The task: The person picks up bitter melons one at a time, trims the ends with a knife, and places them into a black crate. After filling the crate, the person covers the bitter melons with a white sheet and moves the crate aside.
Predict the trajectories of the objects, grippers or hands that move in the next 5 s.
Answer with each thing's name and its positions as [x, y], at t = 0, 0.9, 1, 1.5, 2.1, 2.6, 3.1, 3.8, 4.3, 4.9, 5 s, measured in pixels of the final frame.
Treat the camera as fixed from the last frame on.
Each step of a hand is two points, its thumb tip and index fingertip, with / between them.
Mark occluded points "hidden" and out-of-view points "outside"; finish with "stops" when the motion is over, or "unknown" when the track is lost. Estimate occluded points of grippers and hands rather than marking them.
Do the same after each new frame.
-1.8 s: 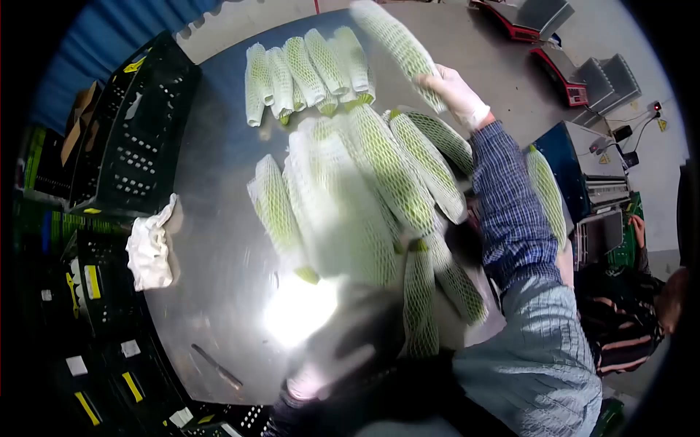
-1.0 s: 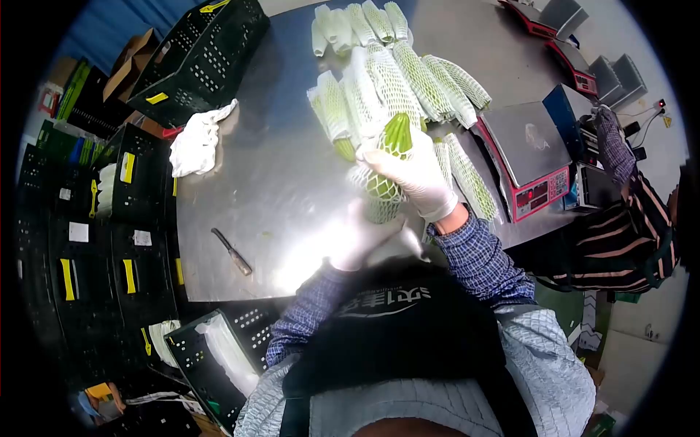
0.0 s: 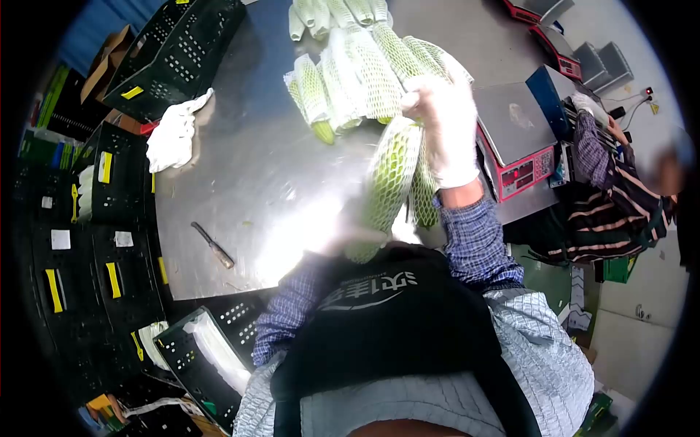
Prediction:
bitter melon in white foam net: [388, 186] [403, 163] [393, 170] stops
bitter melon in white foam net: [376, 3] [376, 3] [376, 3] [381, 3] [364, 80] [355, 168] [345, 162] [330, 161] [342, 164] [394, 171] [400, 172]
left hand: [387, 233]/[393, 203] [409, 193]/[392, 163] [401, 184]/[392, 167] [377, 174]/[371, 168] [336, 101]/[325, 56] [378, 213]/[362, 176] [363, 198]/[342, 172] [349, 220]/[341, 178] [361, 201]/[354, 165] [411, 215]/[404, 191] [420, 216]/[414, 186]
right hand: [420, 89]/[440, 60] [425, 42]/[423, 39] [411, 21]/[414, 18] [381, 1]/[389, 9] [403, 70]/[353, 40] [338, 142]/[323, 114] [325, 218]/[338, 173] [329, 229]/[323, 198] [337, 207]/[366, 144] [441, 156]/[445, 139] [450, 116]/[453, 102]

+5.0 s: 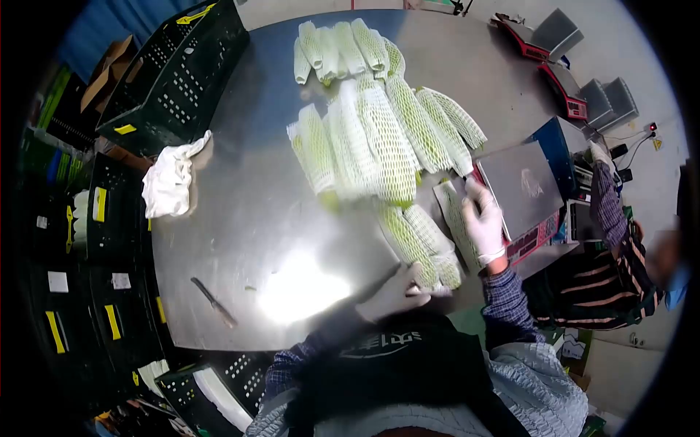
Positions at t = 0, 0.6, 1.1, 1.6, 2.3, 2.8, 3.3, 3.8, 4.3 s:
bitter melon in white foam net: [369, 46] [366, 45] [369, 80] [370, 245] [402, 257] [415, 257] [456, 227] [462, 230] [462, 230]
left hand: [426, 299]/[421, 267] [366, 254]/[362, 240] [349, 203]/[337, 166] [395, 304]/[389, 267] [357, 271]/[339, 253] [404, 304]/[386, 271] [408, 280]/[395, 263] [414, 248]/[409, 223] [384, 234]/[380, 227]
right hand: [465, 199]/[470, 183] [363, 56]/[375, 51] [381, 119]/[385, 92] [378, 251]/[379, 162] [385, 317]/[380, 246] [469, 256]/[456, 200] [455, 257]/[477, 217] [454, 122]/[457, 108] [393, 59]/[396, 65]

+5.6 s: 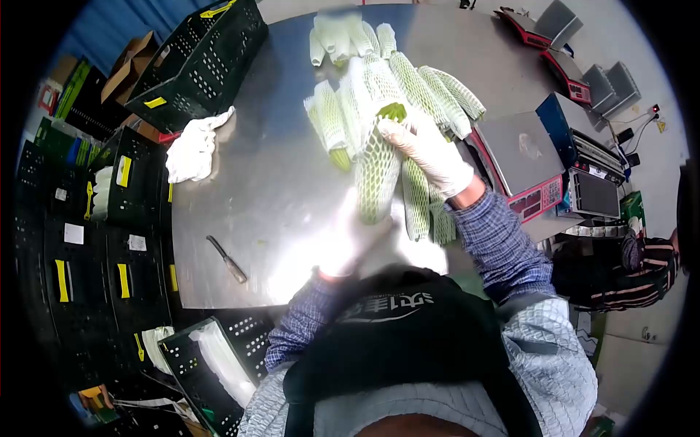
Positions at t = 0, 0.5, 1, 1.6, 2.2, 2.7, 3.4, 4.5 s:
bitter melon in white foam net: [381, 164] [384, 187] [403, 185] [473, 183] [464, 185] stops
bitter melon in white foam net: [386, 39] [386, 39] [386, 39] [386, 39] [386, 39] [386, 39] [374, 18] [361, 166]
left hand: [389, 216]/[375, 183] [400, 235]/[388, 210] [407, 216]/[386, 174] [418, 234]/[405, 196] [571, 278]/[577, 241] [328, 151]/[329, 143] [317, 114]/[294, 69] [356, 203]/[329, 176]
right hand: [378, 133]/[367, 108] [375, 179]/[386, 123] [406, 201]/[397, 128] [463, 141]/[480, 102] [436, 150]/[440, 127] [389, 41]/[402, 43] [391, 19]/[382, 21] [361, 163]/[349, 127]

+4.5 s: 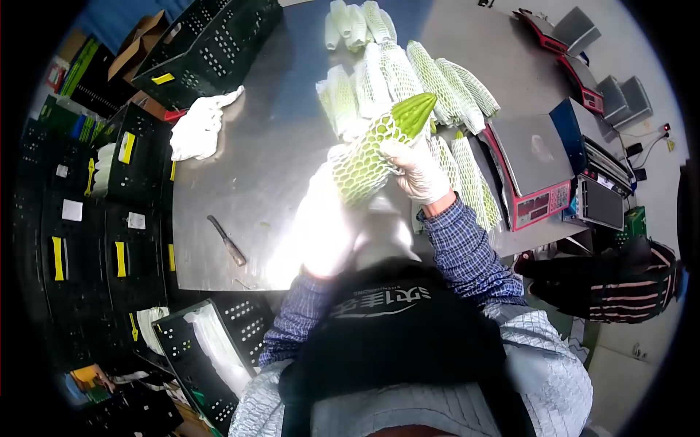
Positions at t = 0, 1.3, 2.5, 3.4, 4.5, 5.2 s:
bitter melon in white foam net: [377, 151] [220, 429] hidden hidden hidden hidden
bitter melon in white foam net: [376, 22] [376, 22] [376, 22] [330, 61] [248, 194] [271, 189]
left hand: [367, 190]/[343, 159] [220, 429]/[218, 419] [315, 189]/[306, 167] [306, 92]/[284, 46] [281, 242]/[263, 198] [296, 221]/[271, 191]
right hand: [379, 147]/[368, 110] [252, 242]/[244, 234] [386, 18]/[394, 13] [365, 54]/[351, 71] [243, 249]/[228, 196] [253, 196]/[254, 155]

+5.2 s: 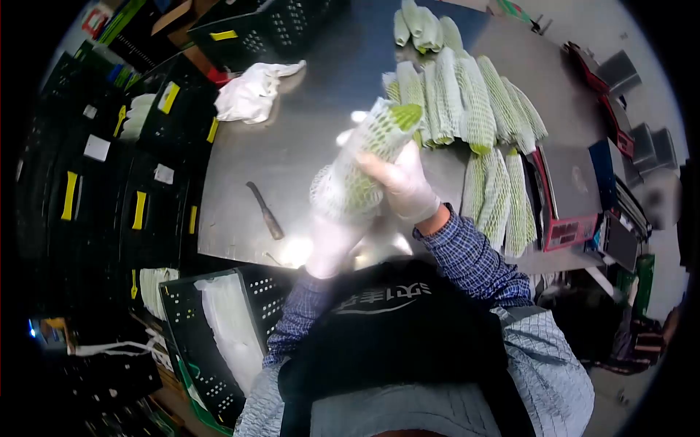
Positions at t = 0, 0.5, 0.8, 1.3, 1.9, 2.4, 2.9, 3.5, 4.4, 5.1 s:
bitter melon in white foam net: [366, 158] [446, 178] [451, 203] [461, 199] stops
bitter melon in white foam net: [451, 35] [451, 35] [451, 35] [451, 35] [457, 24] [405, 63] [371, 146] [365, 146] [524, 215] [519, 199]
left hand: [375, 199]/[358, 162] [441, 250]/[433, 211] [437, 239]/[436, 208] [441, 224]/[443, 202] [400, 177]/[399, 161] [353, 79]/[334, 21] [394, 203]/[375, 162] [375, 184]/[339, 151] [401, 205]/[388, 167] [392, 169]/[383, 145]
right hand: [356, 160]/[356, 120] [438, 177]/[448, 160] [443, 197]/[463, 188] [469, 31]/[474, 33] [458, 16]/[455, 21] [420, 42]/[402, 66] [344, 127]/[337, 87] [352, 154]/[358, 102] [516, 218]/[544, 196] [441, 27]/[451, 26]

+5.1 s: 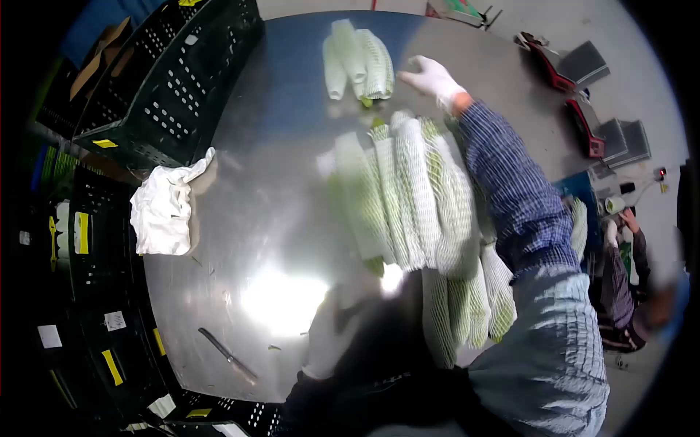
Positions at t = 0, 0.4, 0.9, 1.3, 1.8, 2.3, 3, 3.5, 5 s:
bitter melon in white foam net: [375, 63] [379, 62] [372, 126] [358, 392] [383, 408] [394, 397] [424, 386] [489, 299] hidden
bitter melon in white foam net: [349, 50] [349, 50] [349, 50] [349, 50] [349, 50] [349, 50] [349, 50] [349, 50] [345, 251]
left hand: [356, 319]/[339, 291] [334, 303]/[326, 288] [305, 324]/[292, 302] [338, 424]/[325, 361] [390, 413]/[381, 390] [402, 421]/[399, 398] [412, 422]/[416, 387] [433, 400]/[436, 368] [303, 332]/[262, 311]
right hand: [397, 74]/[410, 64] [370, 60]/[383, 61] [440, 171]/[405, 111] [436, 361]/[366, 374] outside/[369, 385] [361, 430]/[367, 405] [442, 384]/[466, 337] [481, 311]/[507, 281] [360, 422]/[324, 355]

